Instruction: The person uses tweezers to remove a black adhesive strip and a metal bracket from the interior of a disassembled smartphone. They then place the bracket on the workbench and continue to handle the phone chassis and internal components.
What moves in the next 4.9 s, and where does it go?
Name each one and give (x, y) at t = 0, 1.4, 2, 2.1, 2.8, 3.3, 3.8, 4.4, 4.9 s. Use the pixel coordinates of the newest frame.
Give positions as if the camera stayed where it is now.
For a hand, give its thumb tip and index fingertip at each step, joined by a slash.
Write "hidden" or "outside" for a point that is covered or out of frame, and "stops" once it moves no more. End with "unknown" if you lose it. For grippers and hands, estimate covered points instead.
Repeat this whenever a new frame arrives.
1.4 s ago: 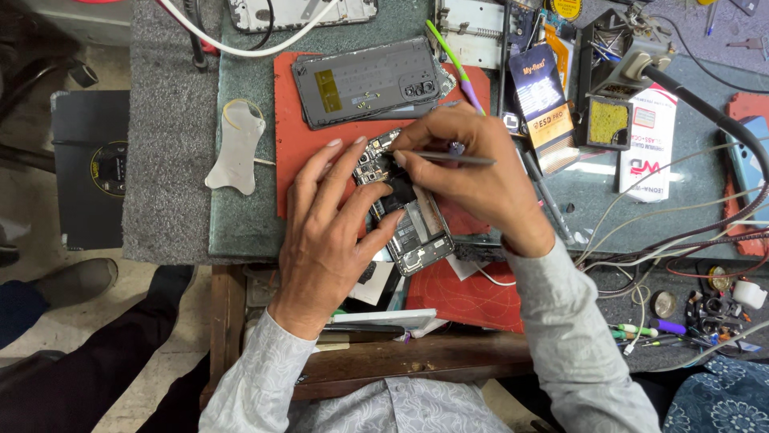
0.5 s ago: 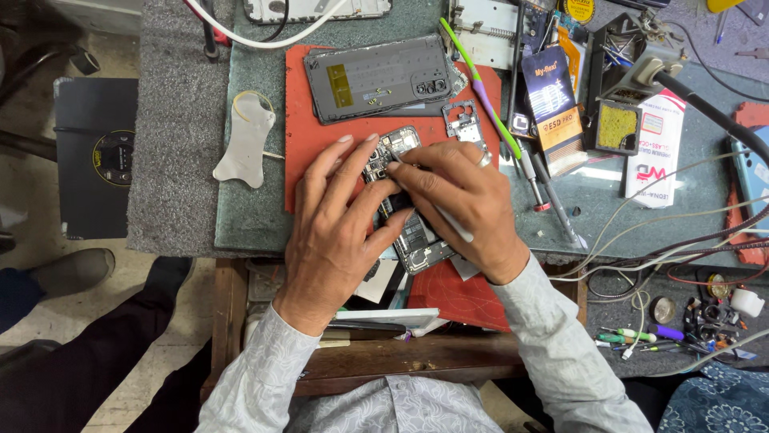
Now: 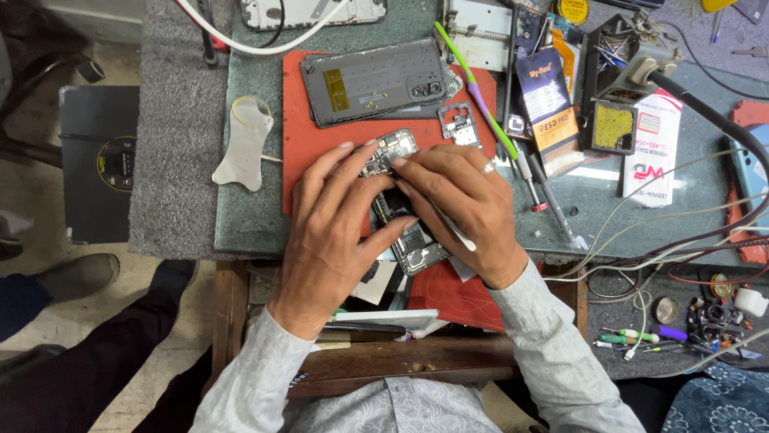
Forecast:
metal tweezers: (445, 219) (477, 225) (499, 207) (495, 205) (501, 183) (476, 173) (466, 169) (461, 162) (459, 162)
left hand: (406, 219)/(387, 182) (384, 164)/(378, 157) (392, 151)/(380, 141) (394, 149)/(382, 132) (420, 222)/(411, 197) (415, 216)/(411, 188) stops
right hand: (406, 186)/(401, 160) (447, 185)/(448, 165) (469, 172)/(474, 161) (459, 177)/(466, 170) (482, 173)/(472, 155) (467, 176)/(468, 168) (472, 184)/(463, 159) (463, 164)/(465, 155) (467, 167)/(465, 156)

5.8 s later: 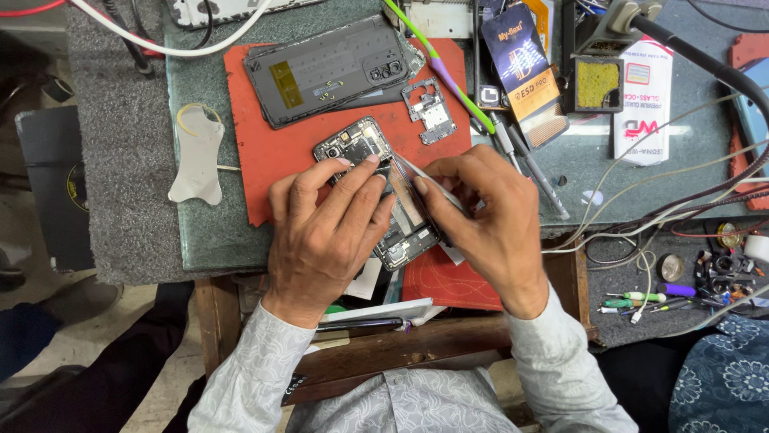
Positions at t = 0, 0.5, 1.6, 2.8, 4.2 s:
metal tweezers: (442, 192) (431, 189) (420, 205) (428, 169) (405, 274)
left hand: (388, 202)/(377, 177) (389, 201)/(378, 177) (391, 203)/(378, 182) (390, 203)/(379, 178) (373, 202)/(372, 167)
right hand: (422, 184)/(429, 173) (415, 183)/(431, 174) (408, 193)/(423, 196) (425, 177)/(436, 170) (387, 300)/(394, 272)

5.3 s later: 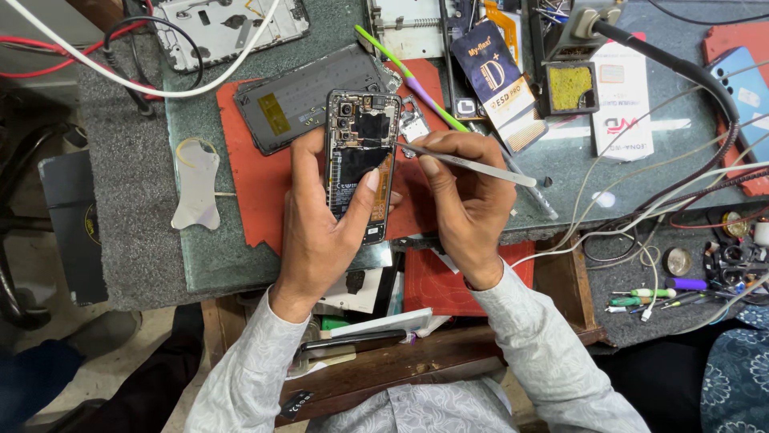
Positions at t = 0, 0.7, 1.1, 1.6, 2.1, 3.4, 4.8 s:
metal tweezers: (469, 164) (460, 174) (468, 168) (473, 158) (477, 161) (465, 159) (477, 143)
open smartphone chassis: (361, 166) (360, 166) (355, 168) (358, 174) (361, 174) (360, 183) (362, 182)
left hand: (373, 172)/(349, 134) (373, 172)/(348, 132) (364, 172)/(345, 132) (358, 174)/(353, 136) (366, 195)/(353, 131) (362, 182)/(350, 150) (362, 185)/(349, 153)
right hand: (427, 159)/(439, 147) (419, 164)/(426, 151) (429, 165)/(428, 145) (445, 162)/(444, 141) (439, 164)/(437, 148) (437, 169)/(434, 154) (459, 161)/(448, 163)

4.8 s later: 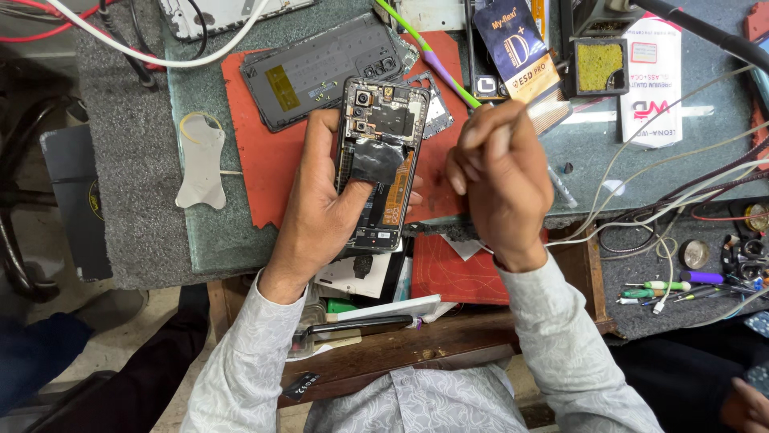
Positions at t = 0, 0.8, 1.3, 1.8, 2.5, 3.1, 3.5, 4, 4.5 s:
metal tweezers: (505, 124) (459, 203) (460, 210) (430, 168) (478, 144) (482, 175) (497, 187) (528, 151) (470, 106)
open smartphone chassis: (377, 165) (392, 173) (391, 173) (390, 175) (395, 178) (336, 187) stops
phone motherboard with black adhesive sheet: (386, 113) (386, 113) (409, 127) (415, 131) (421, 122) (452, 139) (441, 161) (445, 150) (390, 112)
left hand: (377, 168)/(364, 133) (395, 160)/(379, 138) (392, 157)/(378, 137) (386, 162)/(375, 133) (394, 166)/(381, 127) (345, 165)/(335, 121) (382, 148)/(406, 118) (394, 164)/(402, 136) (359, 143)/(347, 124)
right hand: (484, 143)/(471, 146) (423, 162)/(429, 148) (431, 167)/(433, 153) (398, 190)/(415, 86) (404, 151)/(427, 74) (425, 158)/(455, 97) (420, 192)/(439, 114) (465, 168)/(447, 97) (471, 116)/(476, 108)

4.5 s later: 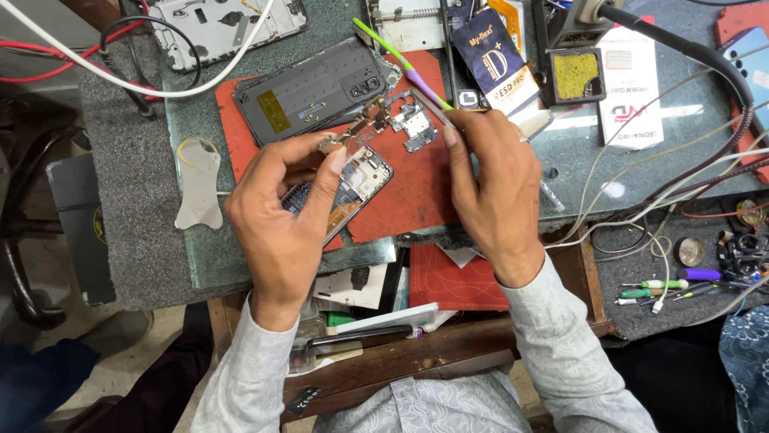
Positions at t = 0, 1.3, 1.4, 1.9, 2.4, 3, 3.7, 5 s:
metal tweezers: (445, 119) (416, 124) stops
phone motherboard with black adhesive sheet: (358, 129) (378, 181) (379, 182) (375, 188) (377, 188) (360, 179) (322, 162) (342, 177)
small camera module: hidden (399, 182) (399, 182) (395, 190) (396, 189) (405, 130) (327, 91) (327, 91)
left hand: (341, 158)/(329, 141) (357, 177)/(336, 115) (360, 176)/(341, 118) (363, 180)/(338, 118) (369, 183)/(341, 116) (341, 170)/(309, 111) (294, 154)/(245, 100) (323, 169)/(277, 105)
right hand: (446, 128)/(451, 120) (420, 160)/(420, 150) (416, 167)/(417, 156) (409, 177)/(408, 167) (409, 176)/(415, 169) (408, 138)/(415, 129) (367, 106)/(372, 96) (376, 174)/(379, 167)

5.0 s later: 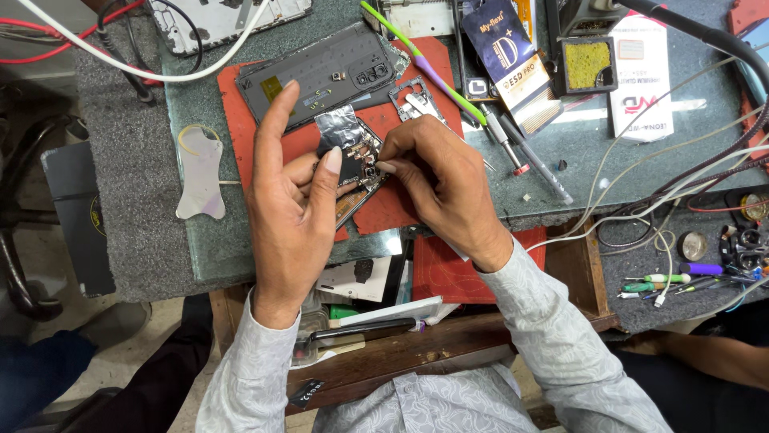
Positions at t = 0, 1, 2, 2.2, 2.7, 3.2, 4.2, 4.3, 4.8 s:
phone motherboard with black adhesive sheet: (353, 165) (340, 152) (348, 155) (359, 158) (398, 164) (382, 157) (372, 162) stops
small camera module: (373, 171) (349, 53) stops
left hand: (334, 156)/(287, 88) (317, 141)/(262, 89) (317, 145)/(278, 87) (328, 145)/(310, 96) (388, 181)/(364, 114) (385, 173)/(381, 148) (382, 171)/(378, 156) stops
right hand: (389, 163)/(392, 154) (359, 53)/(365, 43) (383, 171)/(387, 129) (389, 170)/(402, 132) (428, 146)/(425, 126) (405, 156)/(416, 138) (404, 164)/(411, 151) (404, 162)/(410, 150) (401, 167)/(413, 145)

